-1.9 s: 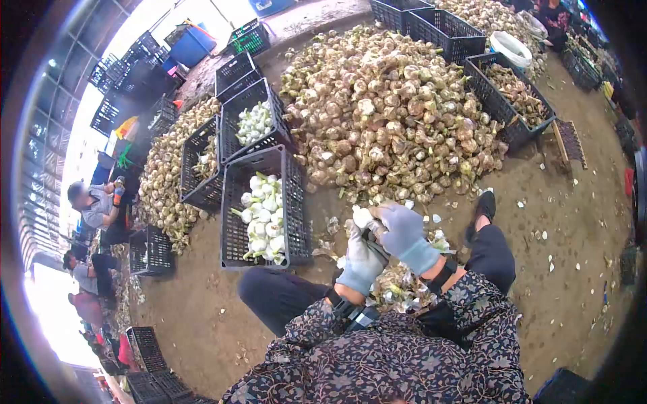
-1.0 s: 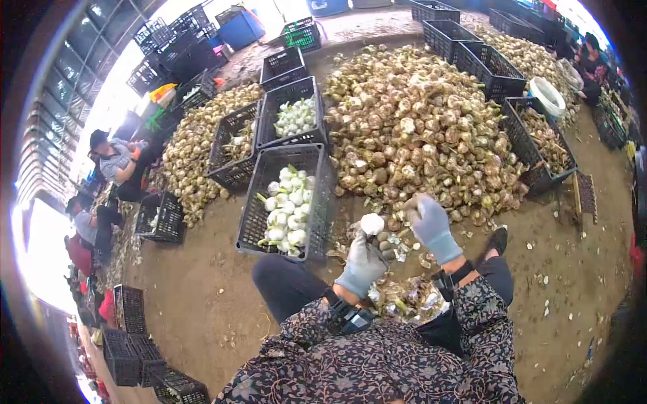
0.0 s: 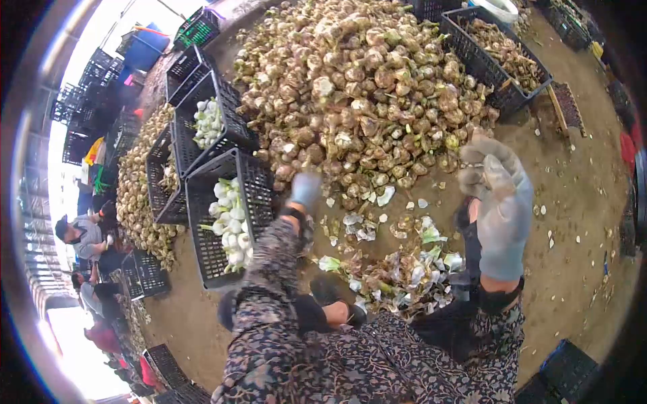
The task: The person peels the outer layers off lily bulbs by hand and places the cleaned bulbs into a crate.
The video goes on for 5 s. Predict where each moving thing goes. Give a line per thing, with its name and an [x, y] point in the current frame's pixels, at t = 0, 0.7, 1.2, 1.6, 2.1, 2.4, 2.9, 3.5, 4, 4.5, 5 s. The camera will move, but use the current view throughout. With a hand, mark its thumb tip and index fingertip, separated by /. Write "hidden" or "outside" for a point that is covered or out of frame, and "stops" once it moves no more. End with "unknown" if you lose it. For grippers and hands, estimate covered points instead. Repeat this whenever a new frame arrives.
bulb with pale stem: [312, 157] [366, 227] [342, 311] [352, 313] [369, 315] [366, 314] [370, 300] [364, 292] [352, 292] [356, 303] [360, 311]
left hand: [312, 184]/[311, 178] [369, 238]/[369, 218] [350, 321]/[347, 290] [354, 328]/[353, 296] [374, 329]/[359, 300] [363, 334]/[360, 298] [374, 328]/[362, 292] [346, 292]/[372, 297] [345, 281]/[366, 282] [338, 293]/[365, 304] [354, 305]/[368, 305]
right hand: [493, 159]/[480, 143] [389, 224]/[393, 205] [352, 310]/[352, 298] [373, 315]/[364, 294] [378, 309]/[370, 299] [377, 306]/[365, 302] [377, 289]/[375, 274] [381, 287]/[382, 279] [368, 314]/[367, 305] [393, 292]/[382, 283] [370, 314]/[369, 279]

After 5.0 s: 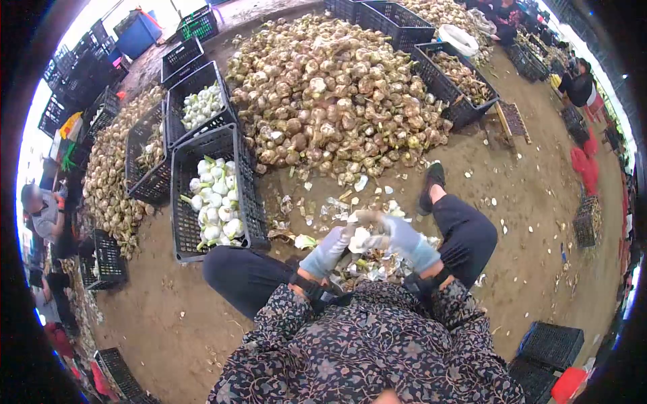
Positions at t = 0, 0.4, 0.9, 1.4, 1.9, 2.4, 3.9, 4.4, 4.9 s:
bulb with pale stem: [359, 239] [355, 219] [357, 225] [362, 226] [364, 233] [366, 231] [377, 217] [370, 254] [368, 255]
bulb with green stem: hidden hidden hidden hidden hidden hidden [386, 195] [367, 228] [367, 229]
left hand: [354, 232]/[364, 238] [357, 230]/[352, 210] [352, 230]/[362, 230] [368, 233]/[369, 226] [363, 242]/[368, 230] [348, 225]/[360, 216] [385, 202]/[384, 196] [379, 234]/[375, 215] [376, 235]/[372, 221]
right hand: [372, 234]/[365, 208] [367, 225]/[371, 218] [366, 232]/[368, 219] [376, 231]/[373, 222] [383, 219]/[386, 215] [392, 217]/[383, 219] [403, 177]/[407, 171] [377, 220]/[368, 214] [383, 225]/[376, 220]

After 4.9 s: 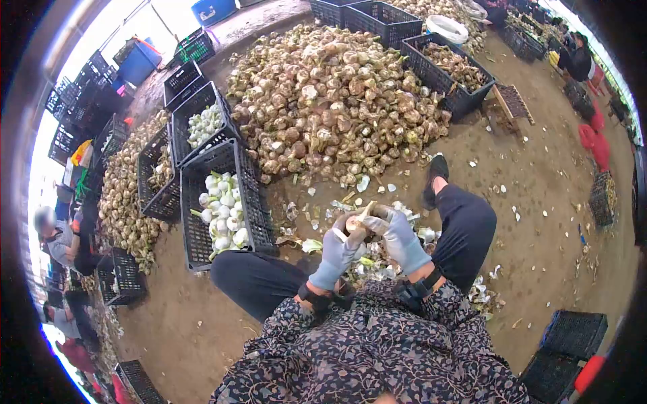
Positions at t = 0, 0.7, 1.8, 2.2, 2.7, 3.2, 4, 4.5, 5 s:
bulb with pale stem: [358, 250] [351, 248] [363, 263] [356, 250] [352, 251] [336, 246] [314, 232] [299, 223] [292, 206]
bulb with green stem: [355, 224] [356, 223] [376, 243] [366, 221] [359, 229] [338, 226] [317, 203] [300, 201] [290, 186]
left hand: [363, 229]/[362, 217] [341, 212]/[366, 221] [365, 239]/[380, 240] [368, 237]/[372, 220] [353, 227]/[362, 218] [328, 217]/[346, 219] [313, 202]/[312, 197] [285, 194]/[306, 189] [284, 183]/[294, 178]
right hand: [368, 219]/[363, 215] [374, 219]/[375, 217] [395, 198]/[392, 190] [379, 223]/[379, 221] [389, 217]/[386, 196] [358, 212]/[353, 203] [331, 203]/[326, 194] [310, 185]/[297, 170] [302, 177]/[305, 177]

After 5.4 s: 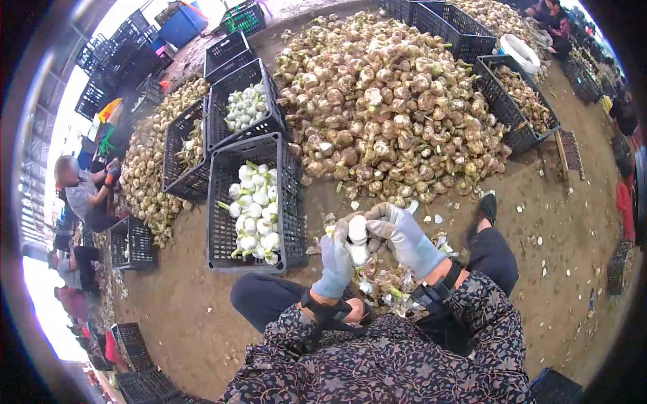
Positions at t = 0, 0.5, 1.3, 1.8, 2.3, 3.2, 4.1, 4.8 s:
bulb with pale stem: [358, 252] [336, 241] hidden hidden hidden hidden hidden hidden
bulb with green stem: [358, 228] [342, 217] hidden hidden hidden hidden hidden hidden
heap of bulb peels: [392, 285] [392, 285] [434, 279] [472, 293] [550, 313] [513, 323] [532, 232] hidden
left hand: [345, 221]/[363, 217] [324, 203]/[345, 209] [372, 269]/[360, 257] [421, 291]/[409, 282] [431, 277]/[423, 272] [313, 181]/[319, 162] [369, 304]/[364, 304] [386, 259]/[384, 262]
right hand: [369, 219]/[367, 218] [403, 246]/[403, 241] [502, 182]/[496, 175] [542, 205]/[535, 196] [566, 286]/[563, 279] [498, 329]/[491, 329] [482, 236]/[481, 229] [498, 233]/[496, 233]

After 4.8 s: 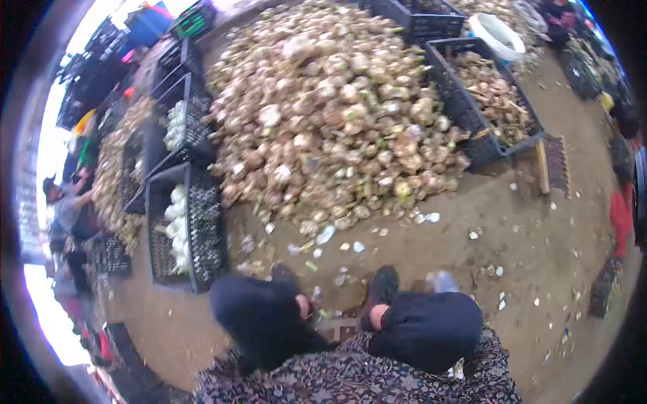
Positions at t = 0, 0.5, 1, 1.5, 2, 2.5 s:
brown unpeeled bulb: hidden hidden [307, 194] [267, 325] [311, 332] [323, 305]
left hand: [291, 289]/[292, 290] [114, 219]/[115, 214] [238, 235]/[247, 201] [282, 341]/[263, 306] [335, 342]/[298, 311] [337, 309]/[314, 288]
right hand: [427, 274]/[428, 271] [435, 173]/[435, 165] [328, 213]/[295, 184] [300, 335]/[304, 312] [317, 321]/[309, 312] [349, 307]/[336, 292]

